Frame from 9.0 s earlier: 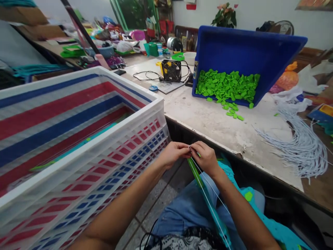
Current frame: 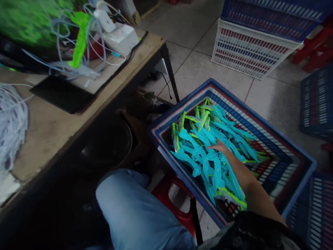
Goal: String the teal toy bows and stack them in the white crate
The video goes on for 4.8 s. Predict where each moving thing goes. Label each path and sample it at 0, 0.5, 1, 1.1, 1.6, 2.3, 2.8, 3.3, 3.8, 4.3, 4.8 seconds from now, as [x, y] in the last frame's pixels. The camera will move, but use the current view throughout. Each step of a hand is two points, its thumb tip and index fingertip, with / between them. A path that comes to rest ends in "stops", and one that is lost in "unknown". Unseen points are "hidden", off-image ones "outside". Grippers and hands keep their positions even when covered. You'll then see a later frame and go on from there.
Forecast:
teal toy bow with green tips: hidden [207, 164] [237, 154] [296, 148] hidden outside outside outside outside outside outside
teal toy bow with green tips: hidden hidden [270, 151] [332, 150] hidden outside outside outside outside outside outside

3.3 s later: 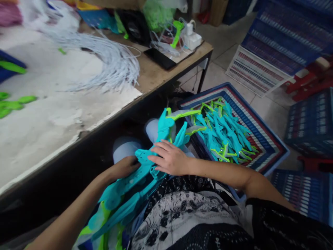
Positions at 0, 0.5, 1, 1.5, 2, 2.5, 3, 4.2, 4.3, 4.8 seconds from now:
teal toy bow with green tips: [144, 158] [140, 152] [120, 153] [125, 148] [134, 144] [134, 145] [130, 142] [128, 138] [131, 139] [132, 144]
teal toy bow with green tips: [148, 174] [154, 164] [152, 167] [149, 167] [148, 161] stops
small green plastic cap: hidden hidden hidden hidden [10, 95] [73, 118] [76, 118] [128, 141] hidden hidden
left hand: [144, 161]/[144, 164] [136, 159]/[135, 149] [121, 151]/[122, 146] [123, 139]/[120, 132] [130, 149]/[119, 139] [135, 154]/[117, 139] [122, 148]/[124, 142] [125, 142]/[122, 141] [126, 145]/[123, 140] [134, 153]/[129, 139]
right hand: [157, 168]/[153, 161] [161, 176]/[153, 159] [158, 181]/[149, 166] [152, 177]/[144, 163] [22, 100]/[18, 100] [73, 120]/[78, 118] [79, 120]/[82, 119] [129, 142]/[122, 132] [133, 143]/[124, 135] [21, 106]/[10, 106]

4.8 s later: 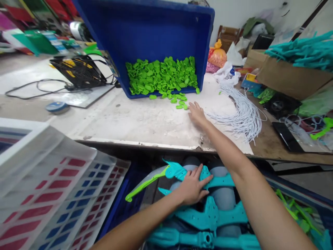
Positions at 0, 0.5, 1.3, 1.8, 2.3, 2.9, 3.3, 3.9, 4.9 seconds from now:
teal toy bow with green tips: [206, 177] [204, 175] [204, 176] [203, 177] [201, 176] [200, 174] [197, 176] [198, 175] [202, 178]
small green plastic cap: [188, 108] [200, 129] [205, 176] [204, 178] [201, 175] [198, 169] [195, 172] [195, 172] [202, 173]
white bow string: hidden hidden hidden hidden hidden [253, 138] [275, 158] [266, 163] [254, 188]
left hand: [207, 192]/[213, 175] [206, 184]/[211, 173] [204, 176]/[207, 171] [208, 173]/[206, 168] [206, 172]/[203, 167] [210, 168]/[209, 163] [254, 197]/[255, 197] [275, 202]/[273, 204] [229, 174]/[224, 177]
right hand: [190, 113]/[187, 110] [198, 132]/[202, 131] [207, 183]/[204, 178] [204, 181]/[206, 166] [202, 180]/[203, 166] [255, 143]/[252, 138] [296, 209]/[292, 207] [285, 206]/[282, 206] [281, 208]/[286, 196]

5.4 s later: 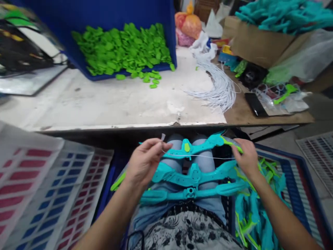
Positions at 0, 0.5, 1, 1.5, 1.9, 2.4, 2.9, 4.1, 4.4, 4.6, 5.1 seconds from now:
teal toy bow with green tips: [186, 149] [189, 143] [195, 146] [195, 146] [194, 147] [192, 153] [189, 154] [198, 149] stops
white bow string: [200, 156] [204, 167] [181, 153] [181, 153] [181, 154] [180, 163] [171, 163] [189, 151] stops
left hand: [163, 142]/[160, 141] [174, 164]/[177, 166] [120, 132]/[124, 135] [120, 128]/[123, 132] [119, 130]/[123, 133] [117, 137]/[121, 136] [116, 147]/[123, 145] [121, 134]/[120, 135] [119, 132]/[123, 133] [120, 133]/[123, 134] [122, 137]/[126, 135]
right hand: [229, 148]/[228, 142] [179, 148]/[169, 139] [185, 150]/[177, 144] [185, 151]/[177, 144] [186, 151]/[177, 144] [184, 151]/[178, 145] [122, 147]/[125, 148] [128, 138]/[128, 140] [124, 131]/[122, 132] [123, 134]/[113, 130] [123, 134]/[119, 137]

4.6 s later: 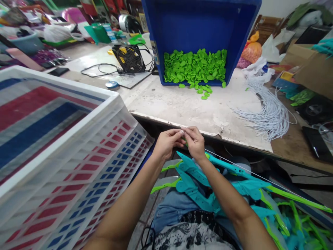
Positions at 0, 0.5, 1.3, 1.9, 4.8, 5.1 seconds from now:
teal toy bow with green tips: [216, 184] [216, 184] [216, 184] [216, 184] [216, 164] [217, 164]
white bow string: [239, 167] [243, 168] [249, 175] [267, 169] hidden hidden
left hand: [187, 132]/[184, 133] [187, 135]/[188, 134] [189, 134]/[190, 136] [232, 166]/[240, 161] [172, 159]/[176, 155] [197, 102]/[192, 94]
right hand: [185, 132]/[179, 127] [187, 133]/[182, 134] [196, 134]/[193, 136] [236, 182]/[237, 176] [227, 159]/[223, 157] [224, 122]/[224, 118]

